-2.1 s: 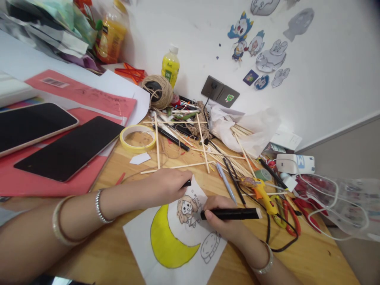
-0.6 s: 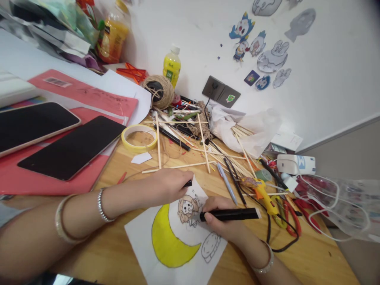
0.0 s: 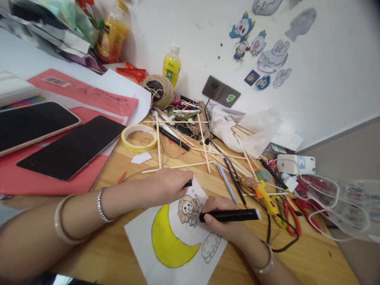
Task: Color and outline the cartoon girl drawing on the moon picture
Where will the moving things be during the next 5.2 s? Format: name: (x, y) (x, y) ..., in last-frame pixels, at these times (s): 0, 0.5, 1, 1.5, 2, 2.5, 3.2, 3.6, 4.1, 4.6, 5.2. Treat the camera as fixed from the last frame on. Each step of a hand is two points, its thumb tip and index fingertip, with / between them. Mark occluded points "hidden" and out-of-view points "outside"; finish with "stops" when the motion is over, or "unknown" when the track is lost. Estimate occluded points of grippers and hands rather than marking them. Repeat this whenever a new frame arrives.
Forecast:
paper drawing of girl and yellow moon: (178, 235) (178, 235) (178, 235) (178, 235) (178, 235) (178, 235) (178, 235) (178, 235) (177, 230) (176, 224) (176, 224)
black marker with white end: (229, 215) (229, 215) (230, 215) (230, 215) (230, 215) (233, 213) (232, 212) (233, 212) (236, 211) (231, 214) (229, 215)
small black marker cap: (188, 184) (188, 184) (188, 184) (188, 183) (188, 184) (188, 184) (188, 184) (188, 184) (189, 182) (188, 176) (188, 176)
left hand: (186, 188)/(185, 188) (186, 188)/(185, 188) (186, 189)/(185, 188) (187, 188)/(185, 188) (186, 188)/(185, 189) (186, 188)/(185, 189) (186, 188)/(184, 188) (186, 188)/(185, 189) (188, 186)/(186, 186) (186, 179)/(185, 179) (185, 181)/(185, 178)
right hand: (204, 215)/(203, 221) (206, 215)/(205, 221) (205, 213)/(205, 218) (205, 214)/(204, 219) (205, 211)/(207, 218) (205, 207)/(207, 216) (206, 205)/(207, 214) (206, 205)/(207, 214) (211, 206)/(209, 211) (210, 210)/(205, 213) (207, 210)/(203, 213)

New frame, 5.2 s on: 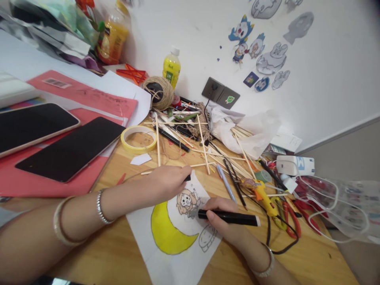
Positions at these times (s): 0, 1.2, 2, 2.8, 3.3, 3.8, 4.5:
black marker with white end: (228, 217) (229, 217) (228, 216) (231, 211) stops
right hand: (207, 212)/(203, 215) (208, 213)/(205, 218) (205, 210)/(203, 216) (210, 203)/(209, 212) stops

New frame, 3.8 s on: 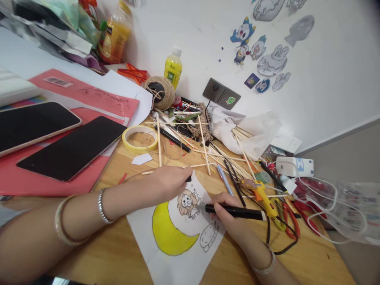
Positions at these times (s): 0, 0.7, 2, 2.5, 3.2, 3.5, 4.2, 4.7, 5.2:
small black marker cap: (189, 179) (189, 179) (185, 172) stops
right hand: (212, 203)/(211, 212) (213, 204)/(212, 212) (208, 204)/(204, 206) (207, 205)/(204, 207) (207, 205)/(204, 207) (208, 205)/(205, 209) (209, 205)/(206, 210) stops

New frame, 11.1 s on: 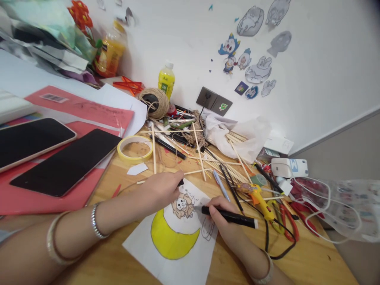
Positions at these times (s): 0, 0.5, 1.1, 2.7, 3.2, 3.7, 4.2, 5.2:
paper drawing of girl and yellow moon: (174, 234) (176, 229) (173, 224) (243, 257) stops
black marker with white end: (229, 216) (231, 214) (259, 211) (252, 229) (239, 182) (249, 196) (264, 215) (264, 215)
small black marker cap: (180, 183) (177, 182) (195, 163) (225, 242) hidden hidden hidden hidden
black outline pen with white lettering: hidden hidden hidden hidden hidden hidden (209, 152) (253, 219)
left hand: (175, 188)/(178, 186) (173, 192)/(179, 191) (195, 173)/(199, 175) (242, 258)/(218, 249) (190, 166)/(189, 169) unknown
right hand: (209, 207)/(207, 214) (212, 202)/(209, 210) (243, 191)/(236, 189) (235, 220)/(220, 229) (232, 180)/(235, 185) (224, 193)/(217, 192) (219, 206)/(208, 195) (271, 230)/(251, 212)

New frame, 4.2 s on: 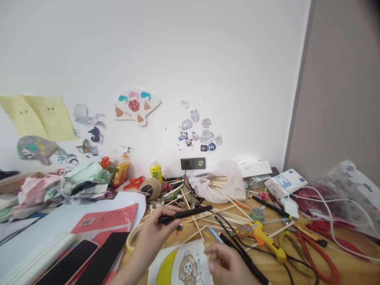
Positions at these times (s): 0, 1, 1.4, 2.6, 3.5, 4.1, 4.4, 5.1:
black outline pen with white lettering: (185, 214) (217, 258) (226, 263) (235, 258) (234, 284) (234, 267) (235, 273) (202, 260)
left hand: (177, 216)/(175, 215) (195, 258)/(201, 259) (207, 266)/(210, 262) (224, 262)/(218, 261) outside (216, 283)/(221, 284) outside (207, 239)/(210, 245)
right hand: (209, 262)/(204, 255) (226, 261)/(217, 253) (223, 261)/(212, 260) (224, 250)/(218, 255) (223, 280)/outside (221, 258)/(219, 277) (222, 266)/(218, 282) (206, 268)/(193, 256)

